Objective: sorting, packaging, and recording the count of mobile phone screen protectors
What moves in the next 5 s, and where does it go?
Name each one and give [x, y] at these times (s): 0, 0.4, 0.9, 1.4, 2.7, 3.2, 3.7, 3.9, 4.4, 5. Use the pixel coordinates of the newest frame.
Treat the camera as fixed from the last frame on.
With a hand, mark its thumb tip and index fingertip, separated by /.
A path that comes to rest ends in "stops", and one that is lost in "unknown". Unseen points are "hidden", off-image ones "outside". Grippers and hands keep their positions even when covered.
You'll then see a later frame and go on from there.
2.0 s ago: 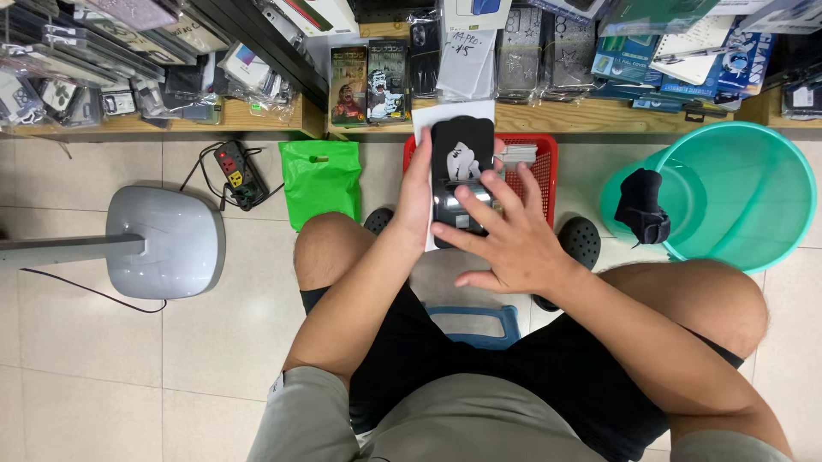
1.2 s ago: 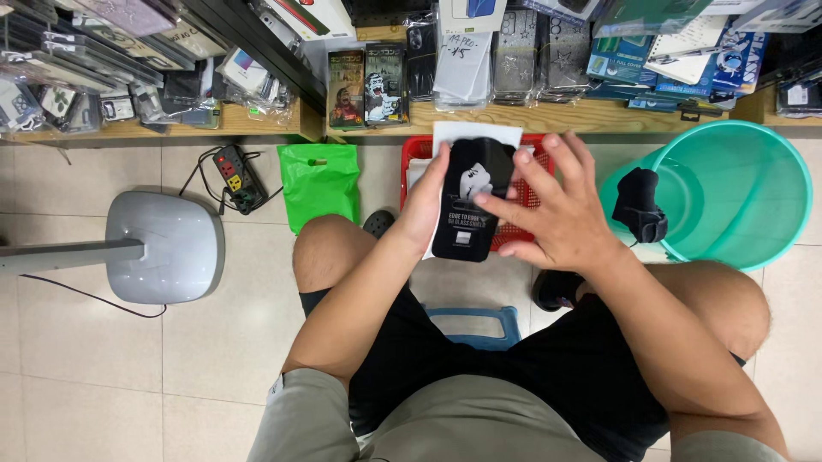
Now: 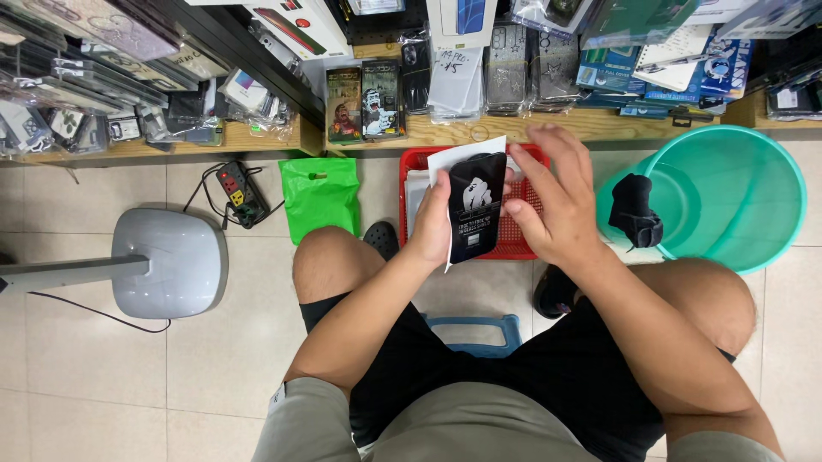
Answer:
black printed screen protector: [477, 207] [493, 214] [562, 186] [529, 195] [515, 178] [525, 186] [522, 189] [524, 182] stops
white paper sleeve: [447, 164] [476, 197] [459, 196] [474, 209] [474, 215] [477, 214] [473, 222] stops
left hand: [448, 162]/[494, 165] [496, 185]/[487, 148] [466, 168]/[467, 159] [472, 168]/[488, 167] [487, 189]/[494, 198] [486, 197]/[486, 206] [480, 191]/[479, 207] [480, 187]/[480, 205] stops
right hand: [504, 205]/[508, 147] [480, 213]/[507, 143] [622, 133]/[557, 105] [582, 128]/[522, 111] [563, 112]/[502, 99] [576, 122]/[507, 108] [577, 134]/[503, 113] [577, 124]/[509, 102] [573, 126]/[510, 104] [574, 117]/[513, 99]

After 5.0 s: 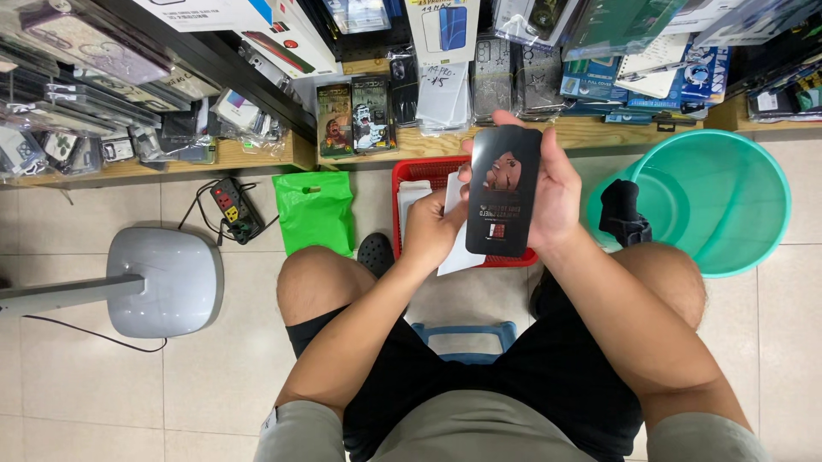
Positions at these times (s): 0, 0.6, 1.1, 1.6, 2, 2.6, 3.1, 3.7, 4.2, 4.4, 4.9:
black printed screen protector: [503, 191] [561, 140] [539, 142] [519, 160] [504, 174] [472, 165] hidden hidden hidden hidden hidden
white paper sleeve: [457, 231] [465, 195] [465, 192] [477, 195] [477, 199] [471, 221] [465, 221] [445, 188] [421, 227] [419, 225] hidden
left hand: [469, 197]/[471, 212] [464, 195]/[449, 213] [458, 191]/[454, 198] [476, 199]/[466, 204] [481, 204]/[471, 203] [471, 195]/[468, 211] [468, 187]/[465, 202] [350, 166]/[349, 157] [391, 186]/[375, 183] [410, 223]/[395, 222] [429, 227]/[415, 222]
right hand: [551, 130]/[492, 114] [642, 88]/[597, 71] [619, 90]/[601, 88] [579, 101]/[588, 95] [539, 122]/[560, 105] [498, 160]/[488, 155] [481, 182]/[471, 174] [453, 185]/[459, 186] [431, 227]/[439, 225] [424, 223]/[436, 222] [424, 224]/[435, 226]

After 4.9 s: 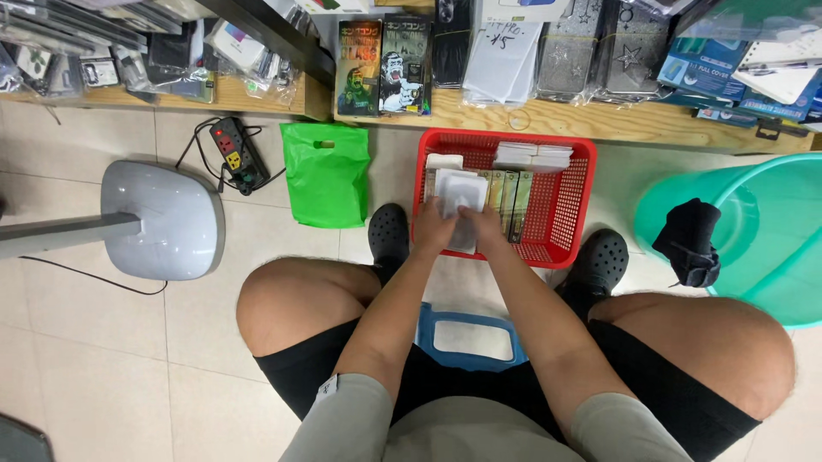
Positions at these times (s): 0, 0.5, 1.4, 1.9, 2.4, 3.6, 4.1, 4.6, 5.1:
stack of white-sleeved screen protectors: [460, 209] [461, 385] hidden hidden hidden outside outside outside hidden
left hand: [456, 212]/[440, 202] [496, 177]/[457, 151] [405, 359]/[400, 243] [523, 216]/[534, 197] [528, 209]/[513, 170] [500, 207]/[499, 181] [490, 203]/[490, 181] [477, 190]/[488, 182] [505, 234]/[535, 192]
right hand: [451, 207]/[462, 207] [468, 180]/[472, 167] [428, 324]/[416, 307] [561, 218]/[558, 230] [540, 214]/[556, 206] [599, 198]/[617, 183] [586, 201]/[600, 188] [577, 199]/[591, 187] [512, 229]/[497, 221]

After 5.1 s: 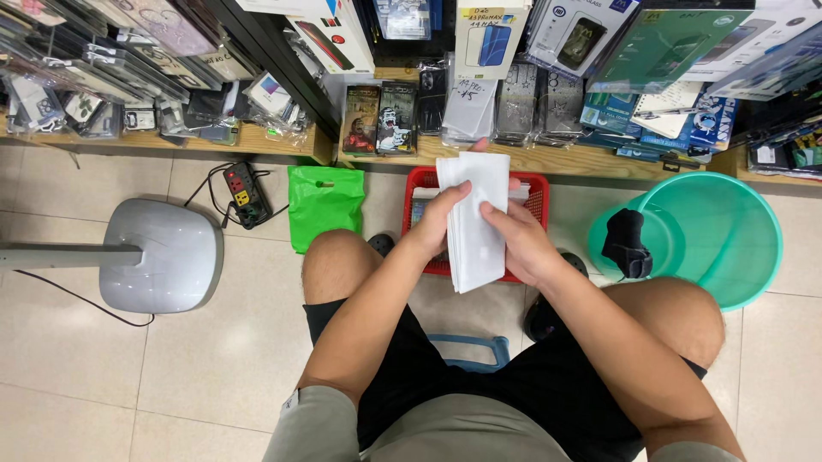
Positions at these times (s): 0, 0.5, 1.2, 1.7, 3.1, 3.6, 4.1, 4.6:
stack of white-sleeved screen protectors: [474, 221] [461, 210] [467, 172] [495, 145] [642, 130] [552, 193] [563, 168] [581, 149]
holographic King Kong Glass box: hidden hidden hidden [437, 205] [472, 182] [499, 151] [492, 164] [491, 160]
left hand: [475, 169]/[495, 156] [449, 189]/[480, 141] [499, 165]/[459, 155] [517, 174]/[464, 132] [476, 209]/[470, 160] [487, 197]/[503, 144] [486, 193]/[488, 130] [471, 180]/[482, 125]
right hand: [482, 197]/[471, 199] [468, 215]/[457, 226] [478, 206]/[485, 187] [509, 182]/[509, 169] [591, 151]/[606, 135] [538, 226]/[538, 203] [545, 197]/[546, 182] [559, 170]/[560, 163]

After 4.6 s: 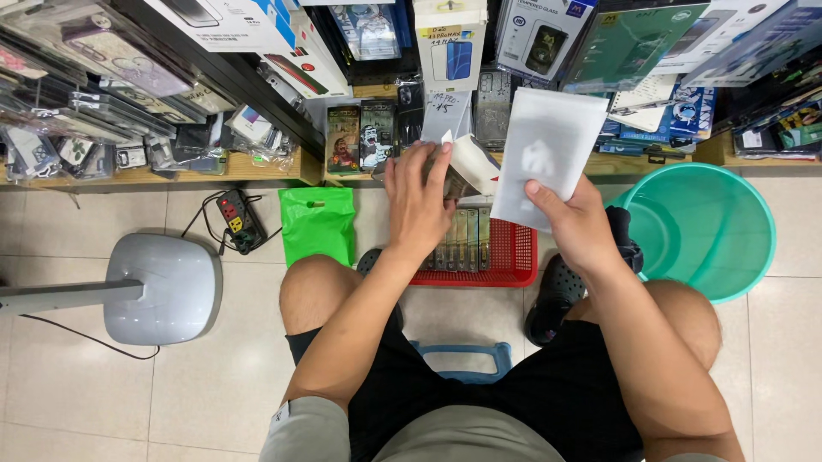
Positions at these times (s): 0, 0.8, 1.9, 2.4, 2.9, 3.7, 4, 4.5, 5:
stack of white-sleeved screen protectors: [547, 158] [562, 147] [538, 145] [539, 143] [513, 168] [486, 184] [486, 192] [475, 181] hidden
holographic King Kong Glass box: [462, 175] [475, 206] [480, 215] [477, 209] [473, 206] [471, 209] [471, 210] [468, 199] [479, 246]
left hand: [447, 195]/[447, 143] [472, 231]/[471, 167] [478, 240]/[478, 177] [472, 233]/[467, 168] [472, 225]/[457, 168] [476, 222]/[451, 177] [479, 224]/[448, 177] [484, 224]/[438, 162] [447, 198]/[449, 190]
right hand: [527, 180]/[529, 172] [541, 177]/[539, 159] [526, 179]/[537, 148] [516, 179]/[530, 167] [511, 193]/[545, 154] [467, 217]/[477, 197] [476, 211]/[486, 189] [491, 209]/[513, 163] [507, 194]/[505, 179]

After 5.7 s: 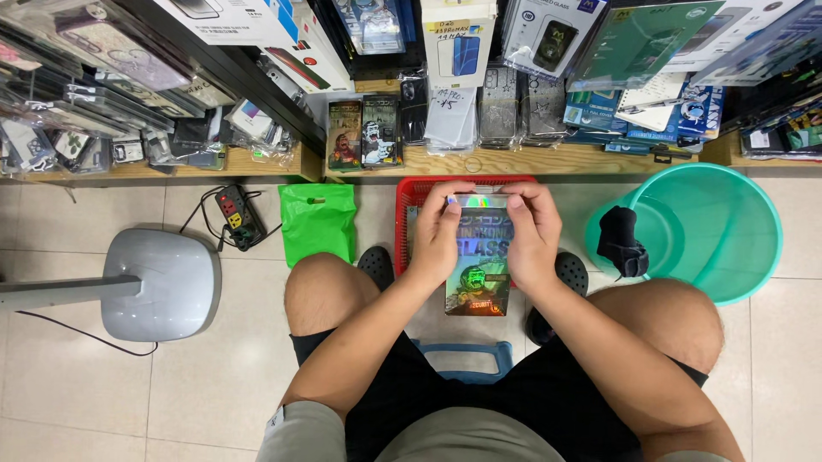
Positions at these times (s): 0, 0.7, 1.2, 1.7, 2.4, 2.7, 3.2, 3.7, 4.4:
holographic King Kong Glass box: [479, 253] [474, 262] [475, 264] [478, 258] [440, 204] [460, 218] [463, 220] [458, 200] [447, 200]
left hand: [457, 203]/[472, 187] [461, 207]/[472, 199] [483, 214]/[474, 208] [480, 209]/[476, 198] [434, 163]/[407, 130] [449, 180]/[420, 154] [455, 179]/[429, 150] [448, 158]/[424, 133] [433, 163]/[414, 140]
right hand: [516, 199]/[506, 194] [502, 203]/[499, 201] [503, 196]/[495, 208] [512, 177]/[495, 194] [462, 233]/[461, 189] [478, 215]/[483, 196] [618, 146]/[636, 121] [627, 134]/[631, 100] [645, 146]/[646, 132]

